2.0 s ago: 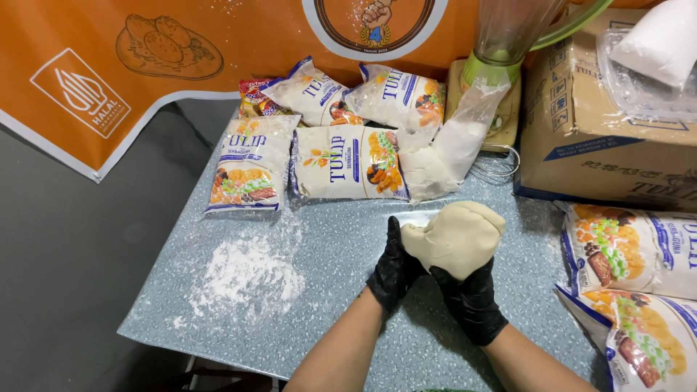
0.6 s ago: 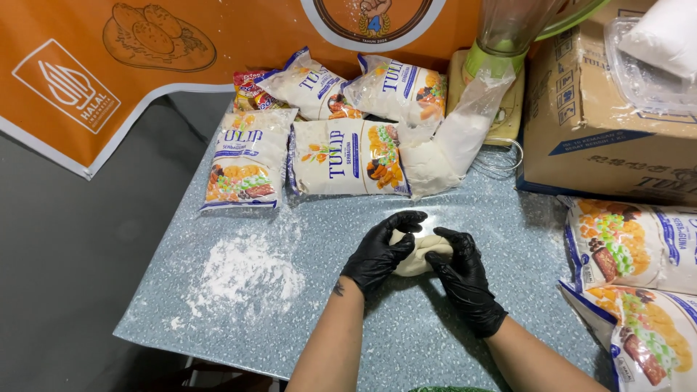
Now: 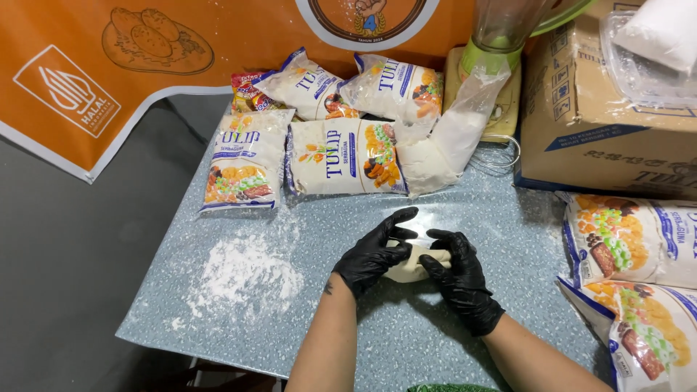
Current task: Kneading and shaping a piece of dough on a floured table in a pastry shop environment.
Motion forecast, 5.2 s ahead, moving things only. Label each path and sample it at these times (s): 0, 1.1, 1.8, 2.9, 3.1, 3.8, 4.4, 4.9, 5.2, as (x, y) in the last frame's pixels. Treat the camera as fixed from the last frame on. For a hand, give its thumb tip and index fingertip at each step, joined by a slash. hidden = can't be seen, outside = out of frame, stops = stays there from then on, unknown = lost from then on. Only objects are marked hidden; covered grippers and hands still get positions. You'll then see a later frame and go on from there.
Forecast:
pale piece of dough: (417, 262) (419, 253) (416, 246) (420, 231) (419, 228) (421, 253) (422, 244) (411, 248) (425, 256)
left hand: (419, 248)/(416, 213) (417, 235)/(415, 226) (418, 235)/(410, 220) (416, 256)/(397, 200) (420, 246)/(390, 193) (416, 236)/(403, 195) (402, 222)/(395, 201) (407, 236)/(409, 224) (433, 235)/(427, 208)
right hand: (421, 255)/(431, 229) (408, 259)/(421, 240) (412, 254)/(428, 219) (421, 241)/(436, 228) (419, 242)/(433, 227) (421, 263)/(419, 238) (426, 255)/(424, 244) (431, 243)/(448, 209) (429, 245)/(449, 204)

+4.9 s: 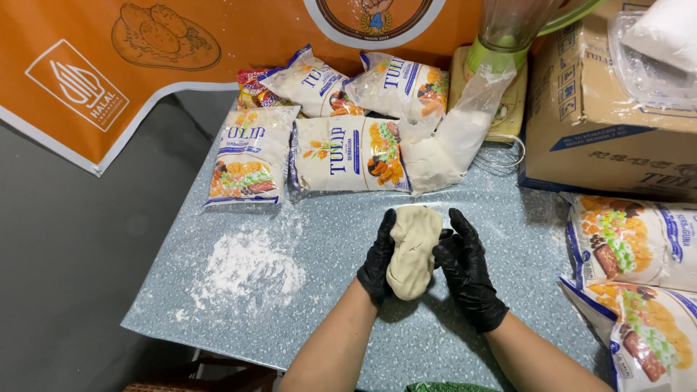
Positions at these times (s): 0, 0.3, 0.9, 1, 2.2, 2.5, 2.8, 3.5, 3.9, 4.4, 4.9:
pale piece of dough: (414, 250) (428, 259) (429, 260) (428, 261) (413, 254) (415, 259) (419, 257) (417, 264) (414, 261) (415, 261) (422, 248)
left hand: (411, 238)/(412, 226) (437, 238)/(432, 211) (438, 252)/(427, 213) (438, 246)/(430, 214) (386, 201)/(390, 200) (403, 207)/(407, 204) (423, 215)/(420, 205) (423, 231)/(413, 209) (419, 222)/(407, 202) (415, 226)/(404, 202) (432, 220)/(421, 209)
right hand: (435, 247)/(452, 213) (433, 249)/(454, 208) (447, 239)/(458, 212) (447, 237)/(457, 212) (418, 263)/(426, 257) (414, 264)/(422, 259) (426, 262)/(428, 259) (422, 256)/(426, 245) (420, 259)/(428, 251) (418, 266)/(424, 276) (431, 252)/(427, 263)

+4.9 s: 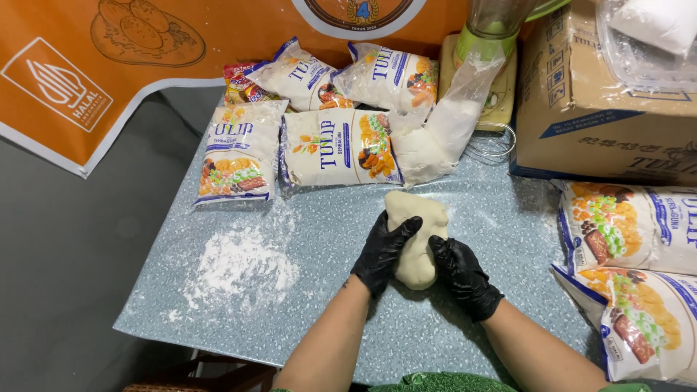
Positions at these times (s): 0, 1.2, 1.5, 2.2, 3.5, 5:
pale piece of dough: (417, 238) (399, 231) (398, 230) (411, 239) (396, 228) (421, 267)
left hand: (427, 210)/(415, 200) (405, 200)/(391, 191) (403, 198)/(396, 194) (418, 211)/(407, 202) (380, 196)/(380, 193) (428, 254)/(431, 233)
right hand: (427, 242)/(424, 253) (408, 265)/(414, 269) (407, 255)/(410, 254) (410, 254)/(414, 252) (408, 271)/(419, 274) (460, 225)/(457, 227)

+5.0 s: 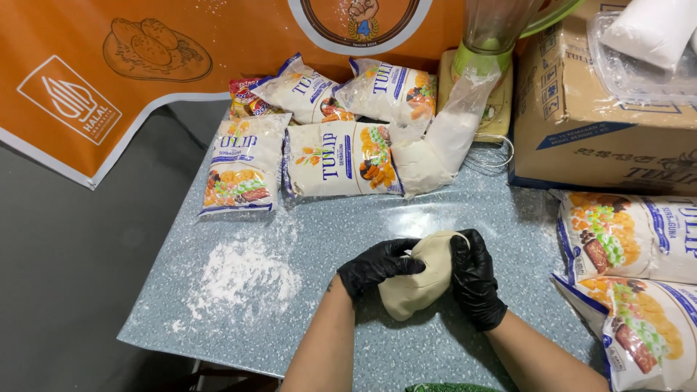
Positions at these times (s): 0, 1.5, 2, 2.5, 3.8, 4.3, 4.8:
pale piece of dough: (419, 277) (412, 277) (409, 262) (407, 260) (410, 259) (404, 254) (414, 259)
left hand: (427, 263)/(429, 243) (420, 258)/(412, 250) (422, 235)/(412, 241) (423, 234)/(412, 243) (427, 230)/(414, 237) (426, 210)/(407, 220) (431, 219)/(412, 234)
right hand: (458, 235)/(455, 237) (431, 258)/(429, 259) (411, 266)/(413, 275) (406, 263)/(408, 277) (406, 273)/(412, 271) (403, 281)/(411, 285) (408, 264)/(417, 278)

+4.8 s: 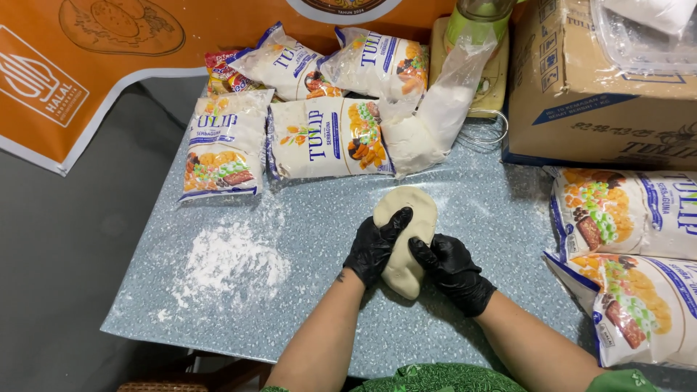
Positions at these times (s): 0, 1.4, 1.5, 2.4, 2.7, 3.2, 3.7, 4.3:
pale piece of dough: (406, 241) (385, 223) (384, 224) (377, 217) (374, 210) (379, 212) (397, 220) (400, 226)
left hand: (424, 200)/(404, 214) (369, 189)/(373, 185) (367, 192)/(372, 187) (347, 179)/(370, 177) (344, 188)/(357, 177) (348, 188)/(357, 177) (386, 203)/(384, 194) (395, 219)/(392, 204)
right hand: (400, 246)/(409, 259) (389, 268)/(398, 262) (390, 267)/(398, 265) (390, 263)/(394, 244) (400, 259)/(396, 241) (402, 253)/(400, 253) (406, 245)/(405, 240) (406, 251)/(406, 220)

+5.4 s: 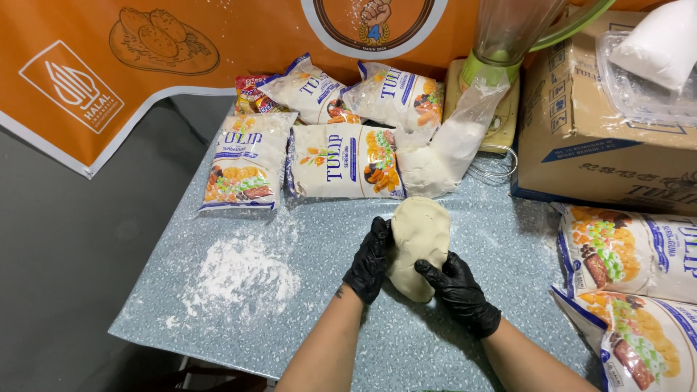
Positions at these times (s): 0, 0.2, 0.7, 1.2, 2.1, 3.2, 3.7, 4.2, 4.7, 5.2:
pale piece of dough: (418, 247) (419, 249) (423, 253) (423, 262) (424, 268) (451, 237) (409, 248) (419, 252) (419, 239) (423, 254)
left hand: (385, 227)/(395, 222) (406, 228)/(413, 223) (422, 249)/(414, 223) (426, 252)/(429, 235) (428, 252)/(434, 238) (435, 256)/(396, 199) (371, 208)/(384, 207) (379, 212)/(391, 218) (384, 209)/(391, 205) (403, 230)/(410, 207)
right hand: (418, 262)/(415, 262) (420, 262)/(413, 251) (408, 264)/(420, 254) (405, 275)/(421, 253) (429, 265)/(441, 247) (469, 224)/(477, 219) (408, 270)/(423, 245) (430, 245)/(435, 238) (454, 231)/(438, 231) (442, 247)/(422, 237)

